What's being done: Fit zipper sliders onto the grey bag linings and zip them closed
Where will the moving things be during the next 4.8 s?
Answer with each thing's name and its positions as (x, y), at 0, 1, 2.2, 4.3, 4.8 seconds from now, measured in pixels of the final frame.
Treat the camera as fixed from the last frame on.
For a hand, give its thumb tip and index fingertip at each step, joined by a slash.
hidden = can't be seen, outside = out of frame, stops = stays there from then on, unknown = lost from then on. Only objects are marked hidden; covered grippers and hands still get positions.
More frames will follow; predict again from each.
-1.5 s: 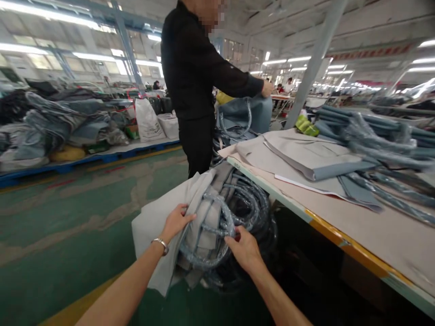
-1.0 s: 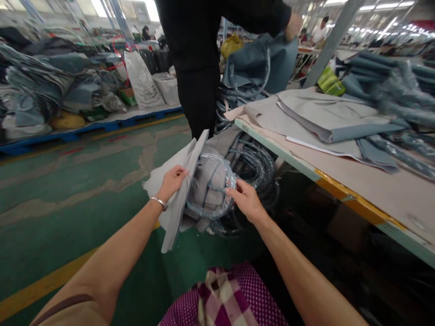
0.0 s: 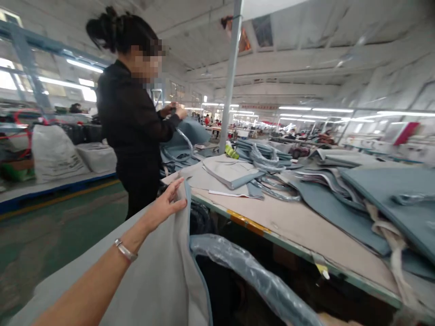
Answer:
blue bag panel with grey lining: (143, 276) (186, 200) (232, 218) outside outside
left hand: (190, 199)/(186, 181) (209, 200)/(210, 205) (219, 218)/(218, 222) outside outside

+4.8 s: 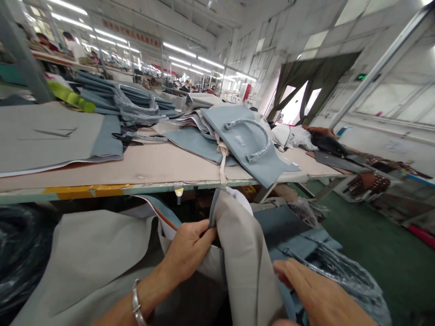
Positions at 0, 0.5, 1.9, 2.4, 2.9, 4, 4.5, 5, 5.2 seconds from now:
blue bag panel with grey lining: (122, 267) (129, 252) outside outside hidden (129, 231) (137, 228) stops
blue bag panel with grey lining: (245, 267) (239, 259) hidden hidden outside (201, 214) stops
left hand: (216, 227)/(212, 245) (219, 228)/(218, 245) (182, 282)/(178, 293) unknown

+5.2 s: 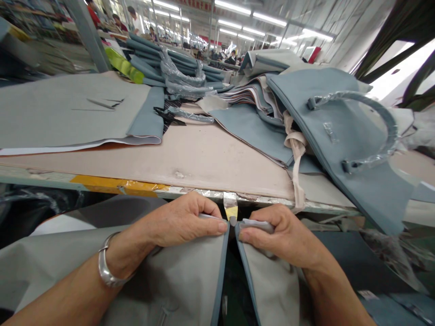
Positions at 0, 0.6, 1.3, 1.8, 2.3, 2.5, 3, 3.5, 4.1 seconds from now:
blue bag panel with grey lining: (170, 283) (171, 283) (172, 287) (177, 278) (179, 273) (179, 274) (180, 277) (184, 274) (182, 278)
blue bag panel with grey lining: (277, 288) (275, 291) (278, 295) (275, 287) (273, 282) (274, 281) (272, 283) (271, 276) (272, 279)
left hand: (232, 227)/(216, 237) (232, 225)/(218, 235) (233, 224)/(219, 233) (232, 220)/(220, 232) (233, 217)/(221, 226) (232, 217)/(219, 227) (233, 224)/(222, 225) (235, 226)/(216, 226) (233, 230)/(216, 230)
right hand: (239, 234)/(265, 245) (240, 235)/(265, 244) (241, 231)/(263, 243) (239, 225)/(261, 240) (240, 216)/(264, 235) (242, 217)/(266, 236) (241, 218)/(263, 237) (235, 231)/(258, 235) (237, 234)/(257, 238)

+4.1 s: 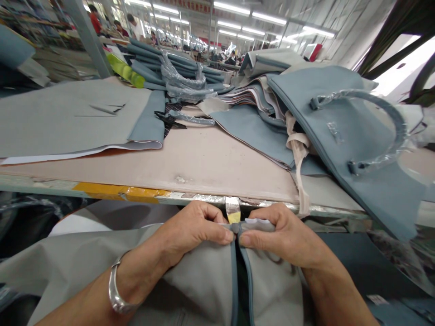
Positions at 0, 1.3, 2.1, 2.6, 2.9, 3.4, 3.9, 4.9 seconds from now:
left hand: (236, 238)/(218, 238) (237, 230)/(221, 236) (239, 241)/(229, 246) (240, 238)/(226, 242) (240, 236)/(224, 240) (240, 238)/(224, 241) (241, 240)/(222, 245) (242, 233)/(226, 239)
right hand: (240, 243)/(261, 245) (240, 239)/(259, 242) (240, 246)/(261, 244) (241, 247)/(256, 244) (241, 241)/(257, 242) (241, 247)/(258, 244) (241, 249)/(256, 245) (241, 242)/(252, 241)

